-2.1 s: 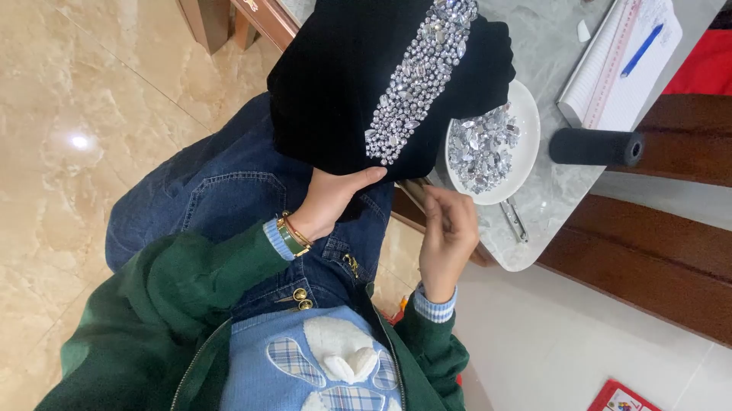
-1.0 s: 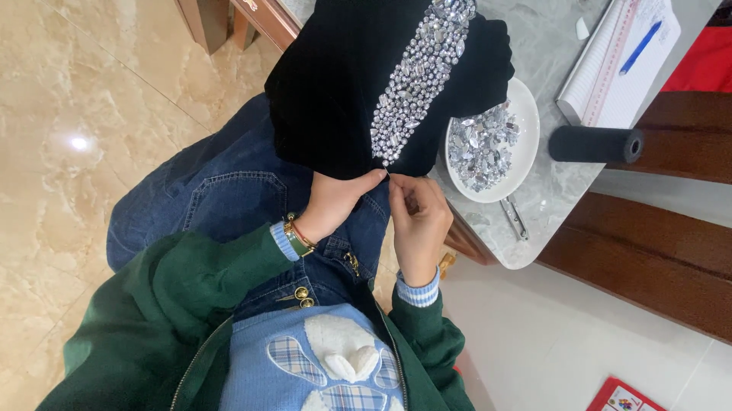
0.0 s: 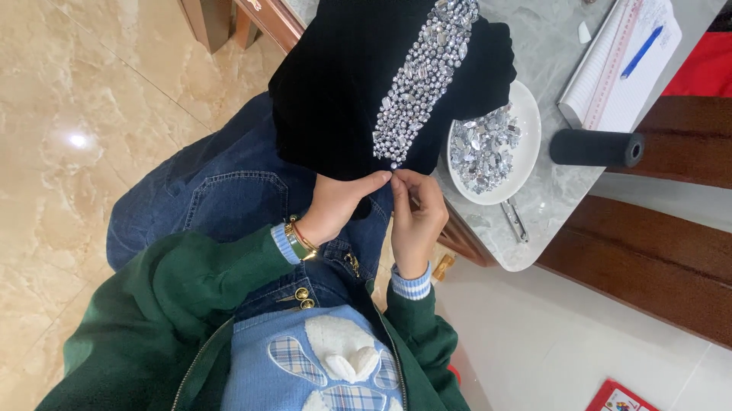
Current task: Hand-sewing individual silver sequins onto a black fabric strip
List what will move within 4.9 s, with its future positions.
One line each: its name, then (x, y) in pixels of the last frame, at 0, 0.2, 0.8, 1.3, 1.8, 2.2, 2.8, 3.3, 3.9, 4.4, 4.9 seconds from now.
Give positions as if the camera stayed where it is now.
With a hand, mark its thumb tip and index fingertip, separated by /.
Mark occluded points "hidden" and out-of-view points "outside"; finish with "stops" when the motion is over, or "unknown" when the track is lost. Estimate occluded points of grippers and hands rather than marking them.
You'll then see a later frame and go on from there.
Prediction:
sewing needle with black thread: (393, 171) (393, 171) (395, 171) (391, 147) (386, 154) (524, 120) hidden hidden (480, 181) (467, 162) (477, 167)
left hand: (392, 173)/(371, 143) (392, 173)/(372, 143) (393, 169)/(371, 142) (388, 171)/(373, 142) (392, 167)/(379, 143) (388, 175)/(366, 139) (387, 179)/(363, 142) (376, 168)/(362, 137) (388, 160)/(375, 135) (382, 177)/(374, 152) (382, 178)/(373, 153)
right hand: (396, 175)/(397, 171) (395, 176)/(396, 170) (402, 176)/(407, 167) (396, 141)/(396, 147) (388, 150)/(390, 153) (599, 124)/(591, 123) unknown

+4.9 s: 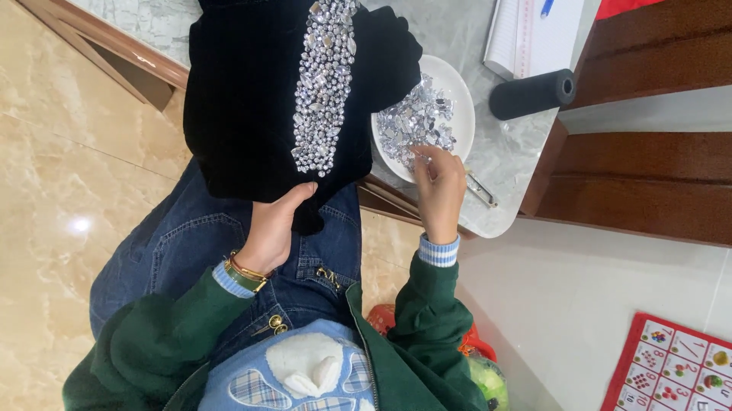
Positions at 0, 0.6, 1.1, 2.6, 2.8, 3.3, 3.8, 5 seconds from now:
sewing needle with black thread: (412, 150) (409, 148) (410, 149) (406, 141) (409, 143) (375, 163) (307, 172) (319, 180)
left hand: (320, 188)/(306, 167) (306, 173)/(290, 154) (305, 177)/(291, 157) (306, 192)/(299, 176) (305, 190)/(297, 175) (305, 178)/(295, 158) (301, 173)/(293, 155) (310, 177)/(294, 156)
right hand: (418, 158)/(413, 149) (412, 151)/(411, 148) (409, 151)/(412, 151) (406, 145)/(409, 145) (412, 147)/(415, 148) (375, 157)/(379, 159) (312, 168)/(309, 171) (324, 186)/(322, 186)

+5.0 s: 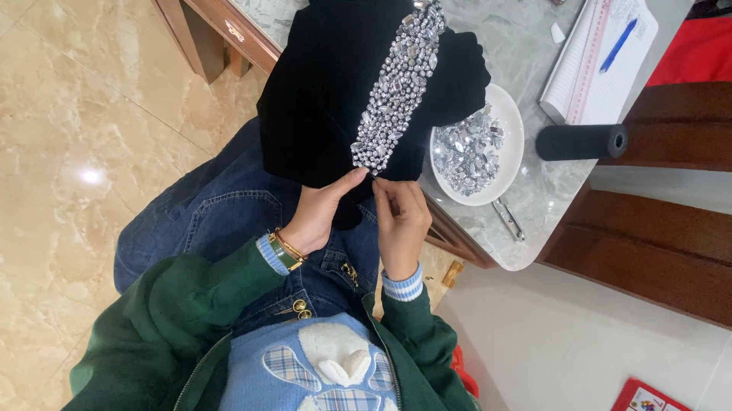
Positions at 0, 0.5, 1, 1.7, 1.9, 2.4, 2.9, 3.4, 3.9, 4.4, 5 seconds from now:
sewing needle with black thread: (375, 177) (374, 176) (372, 175) (367, 175) (371, 175) (371, 177) (373, 175) (380, 157) hidden hidden hidden
left hand: (367, 173)/(353, 150) (368, 172)/(354, 154) (367, 173)/(356, 161) (368, 168)/(360, 157) (372, 169)/(361, 155) (368, 170)/(357, 156) (373, 171)/(358, 151) (369, 170)/(349, 145) (363, 172)/(336, 145) stops
right hand: (378, 184)/(377, 183) (378, 183)/(376, 181) (377, 181)/(375, 180) (370, 181)/(370, 164) (368, 180)/(375, 161) (364, 185)/(380, 170) (365, 177)/(377, 164) (384, 150)/(381, 154) (554, 214)/(545, 215) (709, 346)/(696, 302) (697, 305)/(712, 292)

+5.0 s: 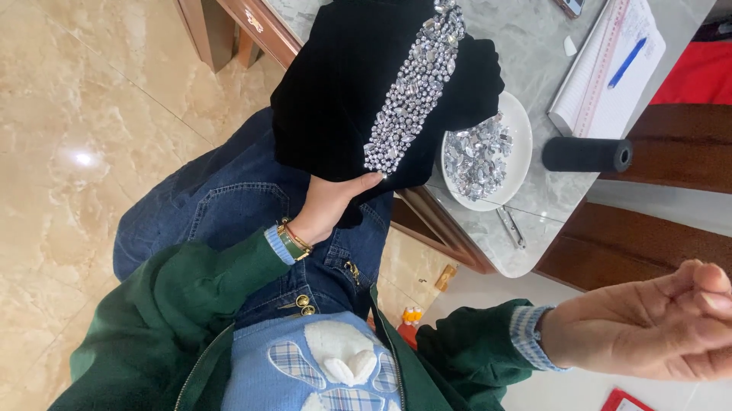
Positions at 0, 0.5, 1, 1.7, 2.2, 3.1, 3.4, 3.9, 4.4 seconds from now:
sewing needle with black thread: hidden (394, 175) (393, 165) (390, 164) (390, 164) (395, 166) (396, 167) (414, 164) hidden
left hand: (377, 178)/(353, 142) (382, 180)/(350, 147) (377, 180)/(349, 146) (377, 178)/(350, 147) (378, 179)/(354, 149) (371, 175)/(358, 154) (372, 177)/(361, 152) (375, 176)/(362, 150) (402, 168)/(380, 144)
right hand: (712, 324)/(727, 311) (410, 176)/(405, 174) (402, 159)/(396, 165) (398, 158)/(395, 166) (400, 156)/(396, 167) (404, 162)/(398, 168) (404, 161)/(400, 168) (432, 160)/(427, 163) (507, 150)/(518, 132)

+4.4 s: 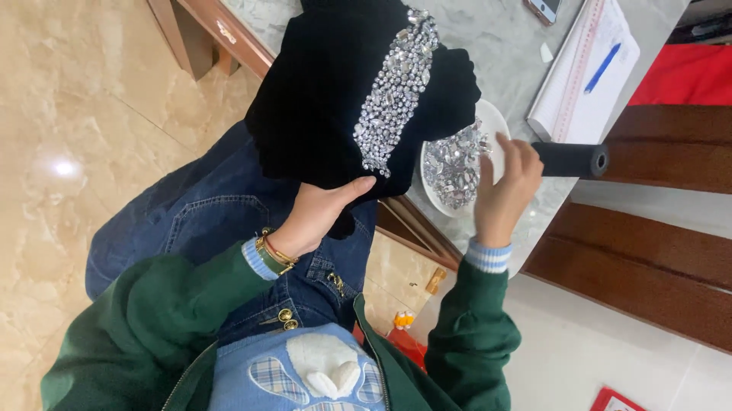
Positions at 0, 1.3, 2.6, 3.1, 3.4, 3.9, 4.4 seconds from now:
sewing needle with black thread: hidden (427, 172) (423, 192) (415, 195) (412, 195) (414, 199) (418, 199)
left hand: (374, 178)/(353, 153) (372, 179)/(347, 158) (419, 193)/(424, 188) (421, 189)/(422, 183) (420, 189)/(420, 183) (416, 193)/(421, 189) (419, 204)/(429, 200)
right hand: (482, 156)/(490, 138) (448, 163)/(437, 166) (434, 185)/(423, 190) (407, 199)/(410, 191) (405, 197)/(408, 189) (415, 194)/(413, 190) (419, 197)/(416, 193)

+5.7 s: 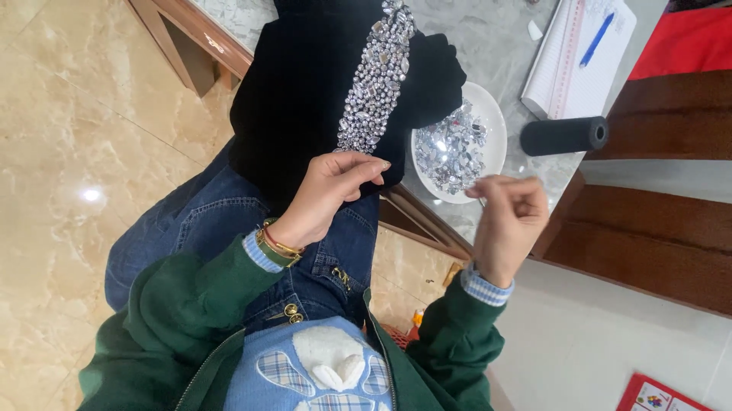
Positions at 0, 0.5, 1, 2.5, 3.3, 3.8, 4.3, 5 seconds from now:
sewing needle with black thread: (467, 191) (430, 181) (391, 170) (401, 179) (395, 177) (438, 191) (634, 343) hidden
left hand: (381, 168)/(389, 164) (385, 170)/(392, 166) (386, 173)/(395, 174) (387, 173)/(394, 172) (389, 171)/(397, 167) (382, 175)/(388, 173) (407, 250)/(419, 213) (358, 171)/(367, 162)
right hand: (485, 178)/(499, 194) (563, 191)/(557, 208) (400, 172)/(396, 167) (413, 182)/(413, 178) (402, 181)/(400, 177) (450, 185)/(447, 191) (618, 329)/(591, 310) (705, 392)/(731, 406)

